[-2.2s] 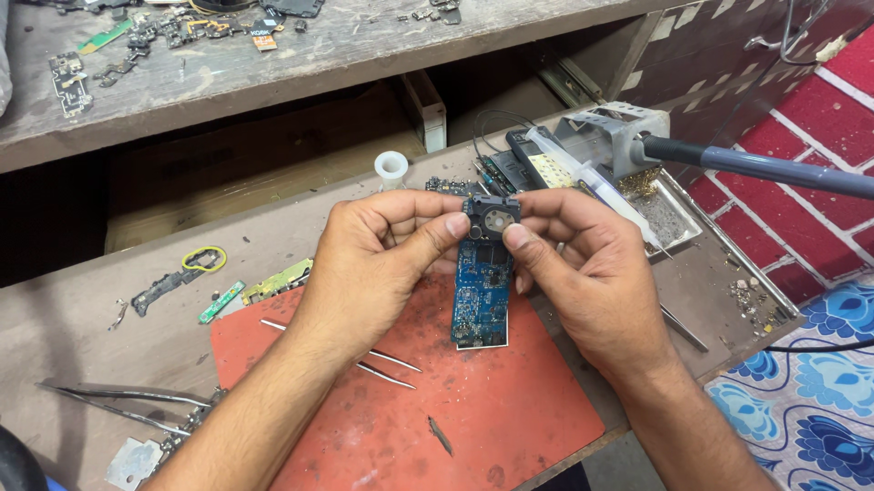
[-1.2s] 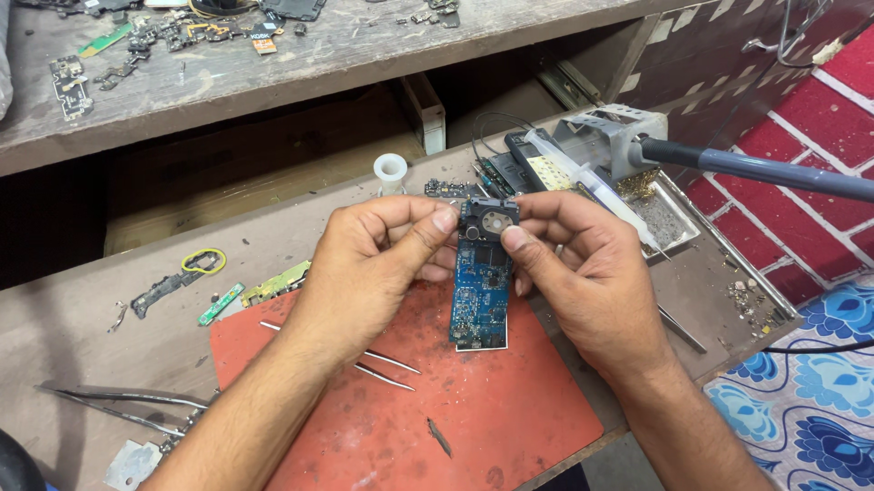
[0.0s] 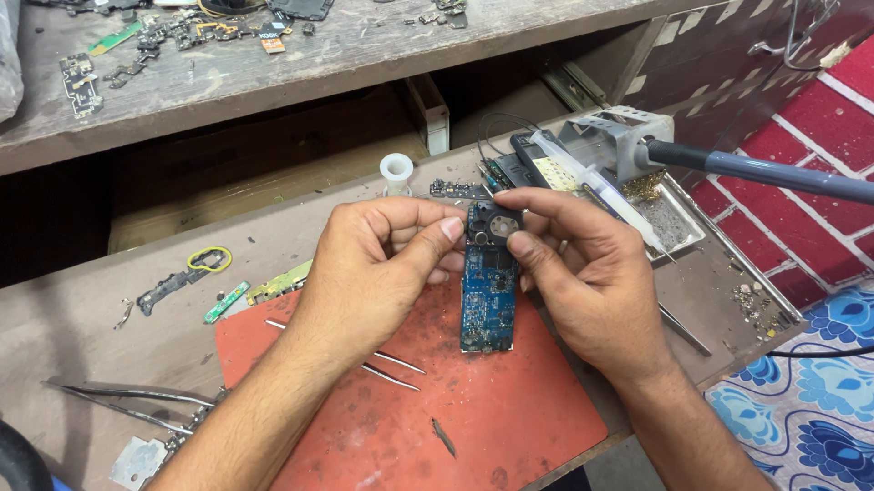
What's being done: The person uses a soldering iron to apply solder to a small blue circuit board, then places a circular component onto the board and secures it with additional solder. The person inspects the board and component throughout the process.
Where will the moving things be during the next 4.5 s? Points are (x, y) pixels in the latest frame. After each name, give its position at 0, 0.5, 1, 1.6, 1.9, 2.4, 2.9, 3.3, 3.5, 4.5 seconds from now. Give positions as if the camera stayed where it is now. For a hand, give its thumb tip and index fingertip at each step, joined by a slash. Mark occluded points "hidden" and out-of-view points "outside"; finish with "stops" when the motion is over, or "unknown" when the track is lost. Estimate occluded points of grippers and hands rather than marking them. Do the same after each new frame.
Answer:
right hand: (511, 243)/(501, 200) (509, 241)/(502, 194) (507, 245)/(499, 197) (508, 246)/(501, 197) (508, 246)/(500, 200) (503, 249)/(496, 204) (499, 251)/(489, 208) (504, 248)/(494, 203) (507, 246)/(498, 198) (514, 241)/(545, 153)

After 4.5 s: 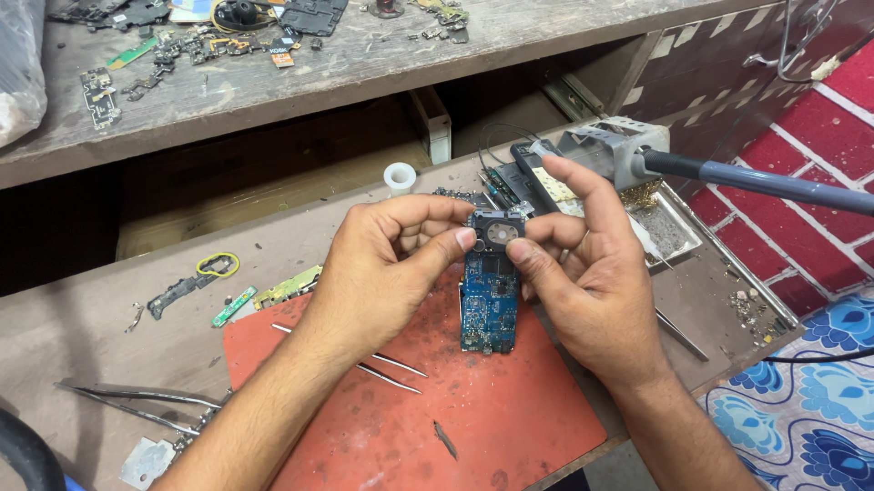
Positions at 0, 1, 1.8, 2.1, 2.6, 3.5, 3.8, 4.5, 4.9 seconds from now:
blue phone circuit board with speaker and screen: (492, 282) (487, 279) (487, 282) (490, 281) (462, 266) (458, 250) (451, 255) (470, 262) (475, 266)
left hand: (467, 238)/(476, 218) (480, 254)/(485, 204) (482, 260)/(483, 200) (474, 269)/(482, 207) (446, 238)/(453, 187) (436, 231)/(457, 190) (456, 231)/(445, 195) (476, 234)/(512, 200) (484, 242)/(518, 201)
right hand: (515, 248)/(545, 162) (516, 242)/(516, 194) (521, 241)/(514, 199) (534, 252)/(524, 223) (461, 347)/(505, 268) (506, 323)/(519, 255) (513, 281)/(517, 270) (526, 236)/(520, 204) (524, 232)/(519, 186)

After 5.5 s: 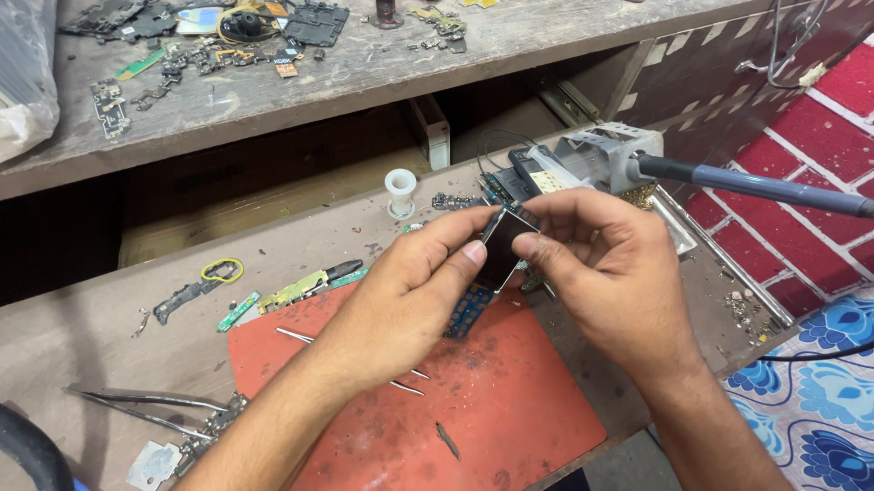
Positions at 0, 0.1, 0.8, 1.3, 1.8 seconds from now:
left hand: (482, 249)/(515, 221) (481, 245)/(508, 218) (477, 238)/(490, 223) (475, 229)/(484, 222) (478, 242)/(480, 224)

